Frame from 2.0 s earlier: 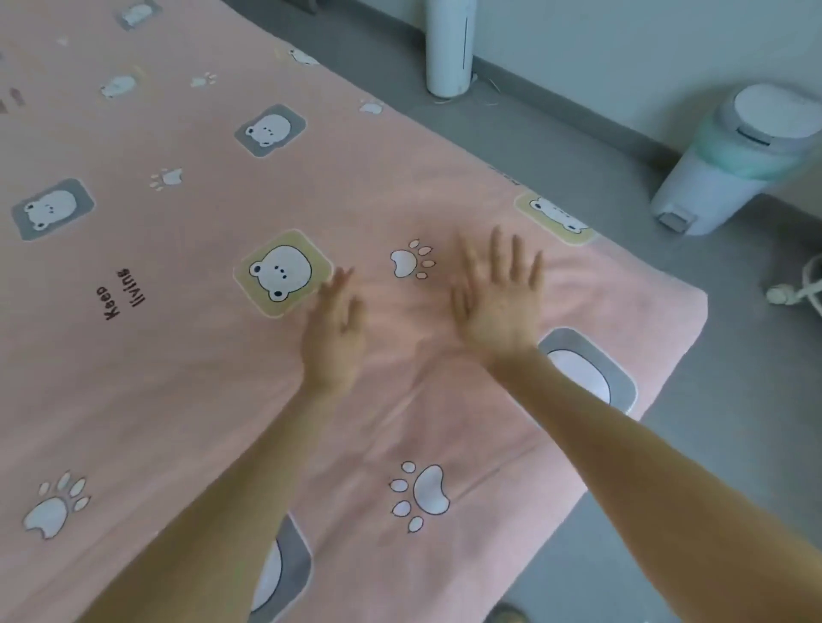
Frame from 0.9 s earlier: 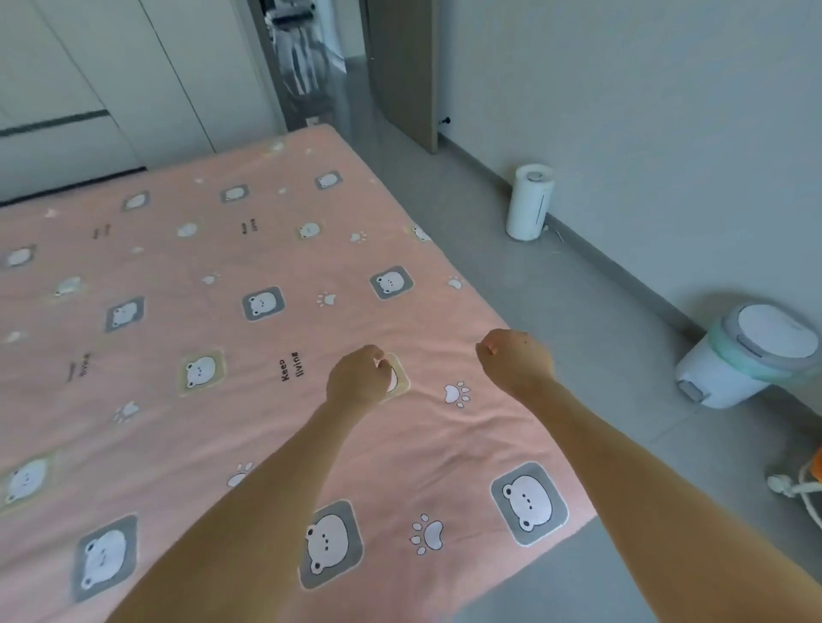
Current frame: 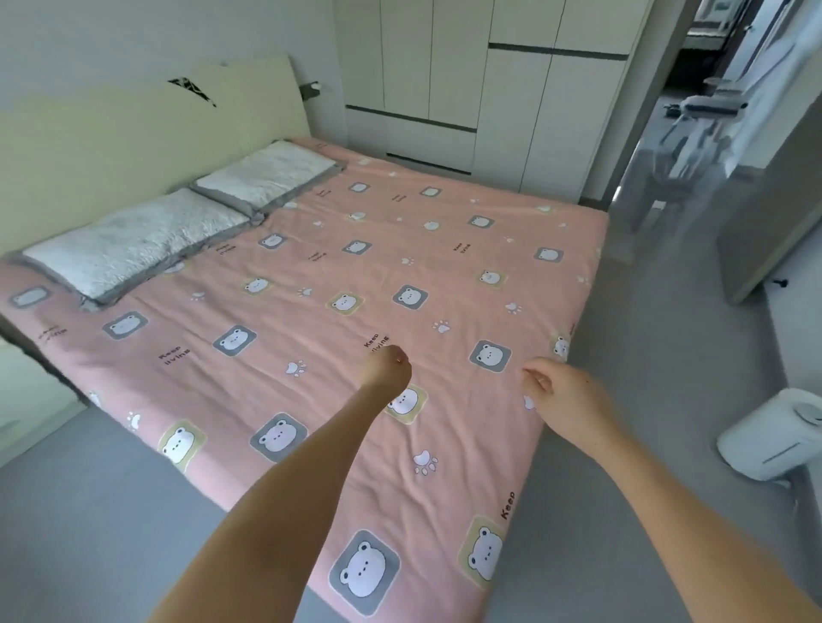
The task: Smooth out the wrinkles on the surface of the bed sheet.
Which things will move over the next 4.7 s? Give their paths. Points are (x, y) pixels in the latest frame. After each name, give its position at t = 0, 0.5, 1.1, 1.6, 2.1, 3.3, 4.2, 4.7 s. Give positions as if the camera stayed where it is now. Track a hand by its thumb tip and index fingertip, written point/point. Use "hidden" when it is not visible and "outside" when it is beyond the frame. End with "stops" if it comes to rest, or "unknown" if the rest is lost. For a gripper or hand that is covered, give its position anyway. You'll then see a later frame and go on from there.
pink bear-print bed sheet: (347, 308) (347, 308) (347, 308) (324, 348) (297, 353) (266, 357) (359, 419) (415, 384)
left hand: (396, 361)/(405, 364) (433, 336)/(430, 333) (398, 350)/(378, 345) (332, 368)/(313, 366) (254, 434)/(230, 443) (180, 462)/(183, 473) (377, 472)/(356, 475) (426, 485)/(408, 503)
right hand: (524, 371)/(515, 376) (546, 299)/(538, 300) (442, 298)/(430, 285) (366, 313)/(359, 300) (316, 367)/(299, 360) (235, 408)/(216, 402) (366, 402)/(350, 392) (459, 430)/(436, 430)

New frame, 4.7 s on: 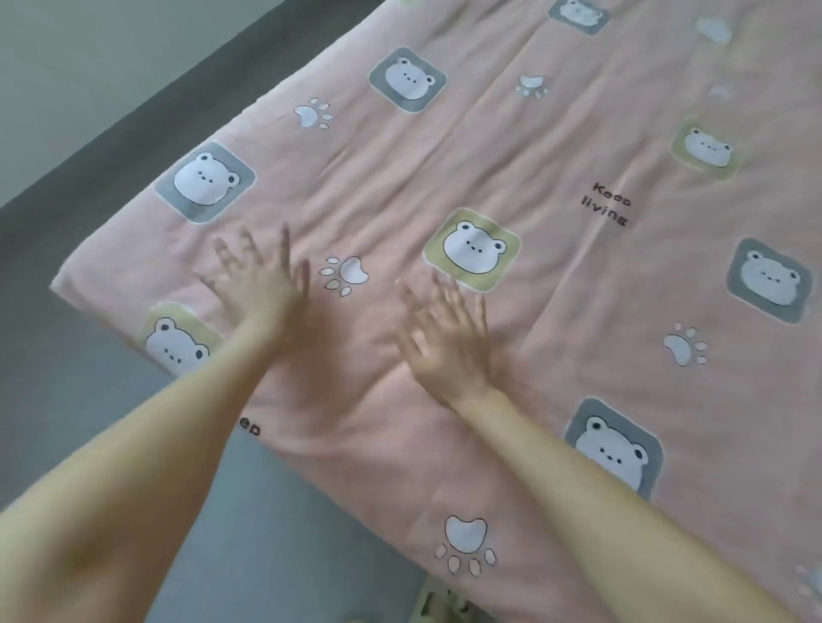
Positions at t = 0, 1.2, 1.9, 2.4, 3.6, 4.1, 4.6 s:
pink bear-print bed sheet: (514, 270) outside outside outside outside outside (633, 253)
left hand: (299, 259)/(275, 229) outside outside outside outside outside unknown
right hand: (394, 330)/(401, 287) outside outside outside outside outside unknown

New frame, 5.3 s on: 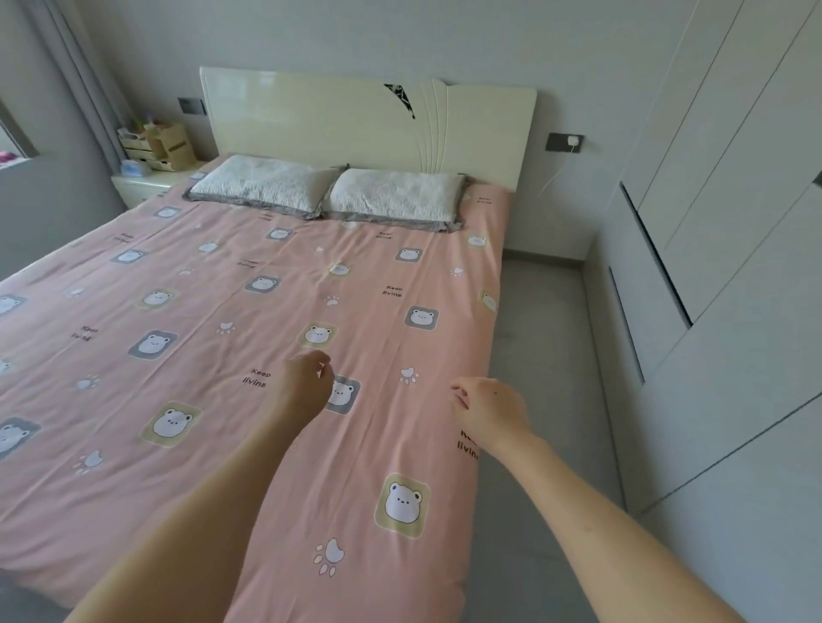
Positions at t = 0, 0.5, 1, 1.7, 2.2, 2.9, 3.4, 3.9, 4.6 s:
pink bear-print bed sheet: (244, 353) (244, 353) (244, 353) (354, 262) (365, 268) (410, 280) (404, 309) (400, 304) (432, 251)
left hand: (323, 365)/(327, 360) (425, 300)/(423, 300) (381, 263)/(369, 263) (366, 262)/(353, 259) (403, 273)/(389, 274) (465, 305)/(442, 312) (428, 334)/(404, 347) (461, 356)/(460, 373) (459, 244)/(449, 240)
right hand: (458, 389)/(453, 385) (528, 278)/(520, 282) (447, 240)/(439, 238) (391, 247)/(385, 238) (416, 255)/(413, 245) (468, 290)/(464, 279) (446, 289)/(434, 276) (481, 281)/(488, 284) (480, 263)/(465, 259)

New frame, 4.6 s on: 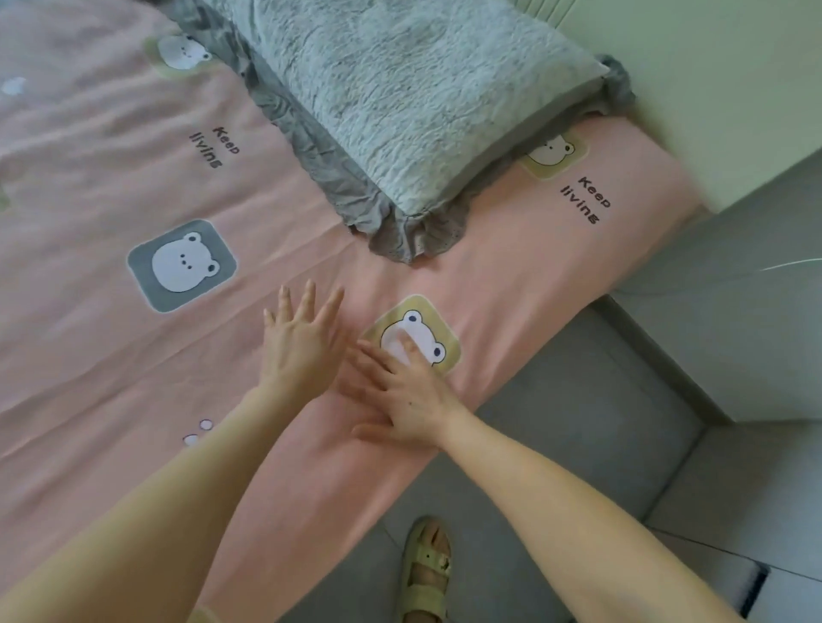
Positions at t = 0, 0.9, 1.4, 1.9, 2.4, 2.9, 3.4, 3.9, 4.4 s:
pink bear-print bed sheet: (205, 308) (239, 265) outside outside outside outside outside outside outside
left hand: (348, 322)/(339, 283) (500, 366)/(516, 314) (95, 230)/(116, 163) unknown
right hand: (361, 424)/(343, 373) (576, 249)/(592, 224) (256, 57)/(303, 99) outside (46, 128)/(40, 81) (0, 592)/outside outside outside outside

